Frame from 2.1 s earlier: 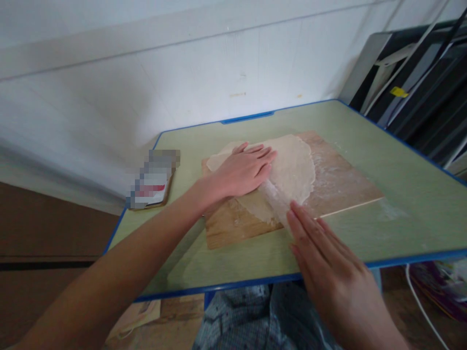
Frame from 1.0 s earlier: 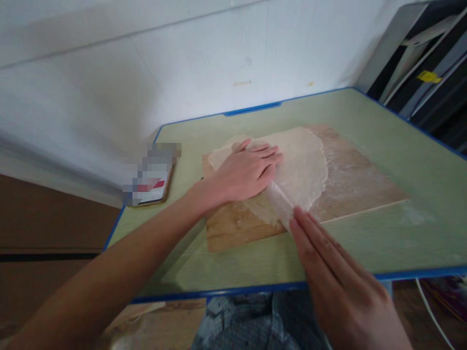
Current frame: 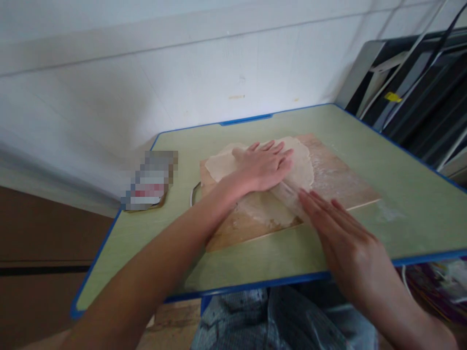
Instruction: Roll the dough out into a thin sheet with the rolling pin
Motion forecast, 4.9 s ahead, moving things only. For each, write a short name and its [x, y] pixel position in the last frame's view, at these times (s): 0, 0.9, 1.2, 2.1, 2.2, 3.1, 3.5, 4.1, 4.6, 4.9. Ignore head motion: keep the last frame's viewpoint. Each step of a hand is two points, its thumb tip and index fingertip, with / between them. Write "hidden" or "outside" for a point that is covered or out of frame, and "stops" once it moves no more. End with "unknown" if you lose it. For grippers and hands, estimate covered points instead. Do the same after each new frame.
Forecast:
wooden rolling pin: [279, 188] [275, 187] [268, 171] [262, 172] [263, 180] [257, 178] [287, 205] [262, 185] [285, 206] [280, 183]
left hand: [293, 159]/[292, 150] [285, 167]/[284, 154] [277, 133]/[272, 143] [254, 133]/[253, 147] [264, 149]/[261, 153] [254, 146]/[253, 153] [299, 228]/[274, 186] [259, 168]/[252, 168] [298, 226]/[272, 177] [277, 165]/[273, 160]
right hand: [322, 228]/[298, 198] [303, 188]/[298, 172] [300, 158]/[291, 155] [283, 148]/[278, 142] [290, 156]/[282, 147] [279, 151]/[275, 146] [314, 193]/[305, 167] [280, 158]/[273, 152] [321, 208]/[308, 185] [307, 166]/[298, 156]

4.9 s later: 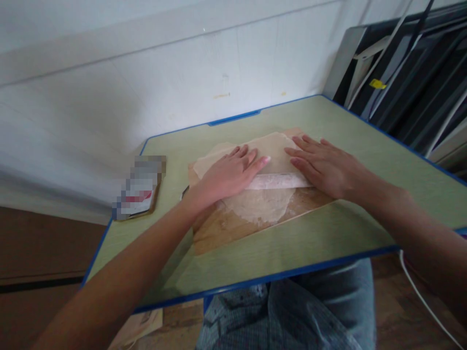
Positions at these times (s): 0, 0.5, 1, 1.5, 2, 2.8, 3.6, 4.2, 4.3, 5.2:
wooden rolling pin: [269, 181] [271, 213] [271, 193] [252, 214] [316, 145] [293, 113] [282, 35] outside [331, 76] [256, 176]
sheet of dough: [255, 174] [255, 175] [254, 174] [247, 173] [250, 181] [250, 181] [245, 155] [241, 160] [246, 176] [251, 190]
left hand: [263, 163]/[261, 157] [266, 216]/[253, 182] [267, 176]/[257, 159] [217, 201]/[223, 176] [189, 159]/[192, 159] [218, 144]/[211, 152] [212, 92]/[195, 109] [245, 211]/[248, 197] [257, 246]/[253, 213] [236, 155]/[235, 140]
right hand: [292, 162]/[285, 152] [305, 232]/[296, 195] [297, 196]/[290, 174] [329, 224]/[290, 205] [338, 157]/[329, 154] [289, 131]/[294, 139] [269, 105]/[289, 98] [322, 117]/[334, 110] [330, 136]/[334, 133] [280, 185]/[284, 183]

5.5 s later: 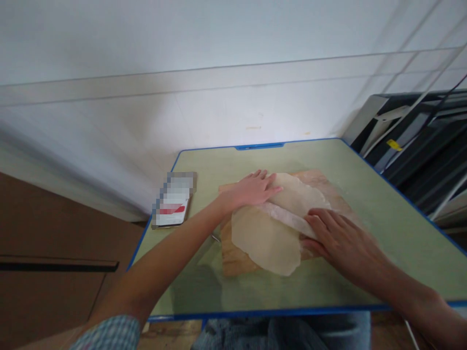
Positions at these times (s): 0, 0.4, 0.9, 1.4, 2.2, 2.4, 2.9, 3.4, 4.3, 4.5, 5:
wooden rolling pin: [283, 216] [284, 221] [282, 254] [266, 242] [287, 238] [270, 229] [256, 224] [276, 227] [256, 217] [257, 216] [267, 218]
sheet of dough: [276, 222] [278, 222] [280, 216] [274, 217] [273, 219] [273, 218] [273, 219] [271, 217] [276, 214] [276, 214] [303, 218]
left hand: [281, 190]/[275, 176] [280, 197]/[274, 178] [275, 264]/[260, 227] [264, 254]/[252, 224] [294, 285]/[286, 244] [265, 262]/[267, 233] [246, 262]/[254, 232] [279, 276]/[287, 250] [240, 263]/[255, 226] [242, 262]/[256, 225] [258, 268]/[267, 228]
right hand: [303, 241]/[305, 224] [302, 239]/[302, 218] [315, 262]/[297, 240] [270, 220]/[261, 198] [279, 218]/[263, 198] [256, 205]/[243, 189] [236, 188]/[230, 174] [261, 203]/[247, 185] [296, 178]/[300, 180] [292, 182]/[305, 188] [330, 192]/[333, 195]

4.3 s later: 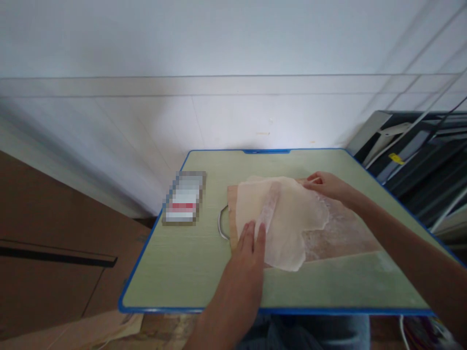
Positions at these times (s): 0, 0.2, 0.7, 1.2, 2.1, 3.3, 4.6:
wooden rolling pin: [265, 218] [266, 217] [278, 217] [296, 232] [290, 231] [298, 231] [282, 238]
sheet of dough: [281, 217] [281, 217] [309, 221] [312, 230] [308, 229] [308, 226] [309, 230]
left hand: [248, 261]/[263, 226] [250, 259]/[264, 225] [269, 264]/[278, 227] [284, 271]/[301, 242] [293, 277]/[300, 244] [314, 275]/[314, 250] [260, 251]/[267, 227]
right hand: [303, 184]/[306, 185] [299, 187]/[311, 194] [336, 198]/[339, 202] [295, 207]/[285, 191] [283, 203]/[271, 189] [300, 209]/[289, 193] [303, 234]/[292, 215]

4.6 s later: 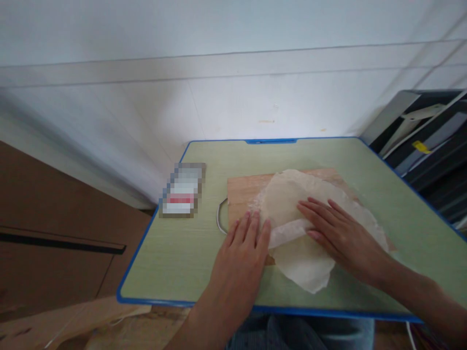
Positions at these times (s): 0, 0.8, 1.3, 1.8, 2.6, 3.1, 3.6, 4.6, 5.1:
wooden rolling pin: [283, 233] [258, 207] [264, 208] [272, 214] [257, 189] [275, 203] [273, 190] [312, 198] [317, 211]
sheet of dough: [313, 227] [309, 227] [309, 226] [312, 225] [306, 227] [308, 224] [302, 225] [303, 221] [309, 221]
left hand: [258, 246]/[267, 222] [249, 207]/[247, 190] [262, 215]/[255, 190] [277, 238]/[264, 202] [257, 179]/[246, 166] [278, 219]/[272, 188] [272, 191]/[268, 174] [320, 177]/[303, 168] [323, 198]/[311, 178]
right hand: [306, 230]/[295, 210] [267, 174]/[265, 164] [272, 174]/[268, 164] [285, 187]/[278, 178] [262, 158]/[266, 151] [291, 202]/[287, 183] [283, 195]/[282, 183] [327, 186]/[324, 176] [331, 214]/[335, 192]

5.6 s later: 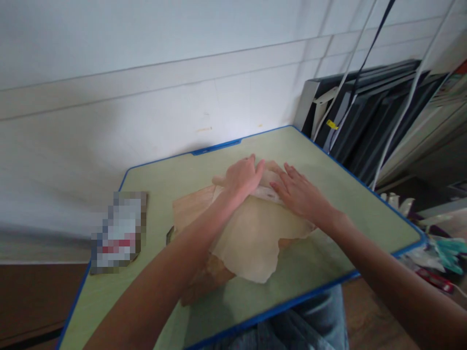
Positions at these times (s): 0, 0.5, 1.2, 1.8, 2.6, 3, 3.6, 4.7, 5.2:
wooden rolling pin: [263, 193] [266, 197] [258, 198] [267, 176] [265, 177] [263, 185] [267, 169] [268, 164] [265, 169]
left hand: [263, 162]/[255, 161] [267, 167]/[259, 162] [256, 180]/[251, 169] [273, 139]/[263, 155] [270, 147]/[259, 153] [261, 169]/[254, 156] [270, 140]/[258, 144] [269, 139]/[260, 147] [263, 151]/[258, 152]
right hand: [271, 186]/[275, 173] [268, 205]/[278, 179] [258, 218]/[264, 190] [268, 175]/[274, 166] [270, 167]/[275, 158] [269, 185]/[272, 171] [271, 154]/[274, 153] [272, 152]/[275, 153] [270, 165]/[268, 156]

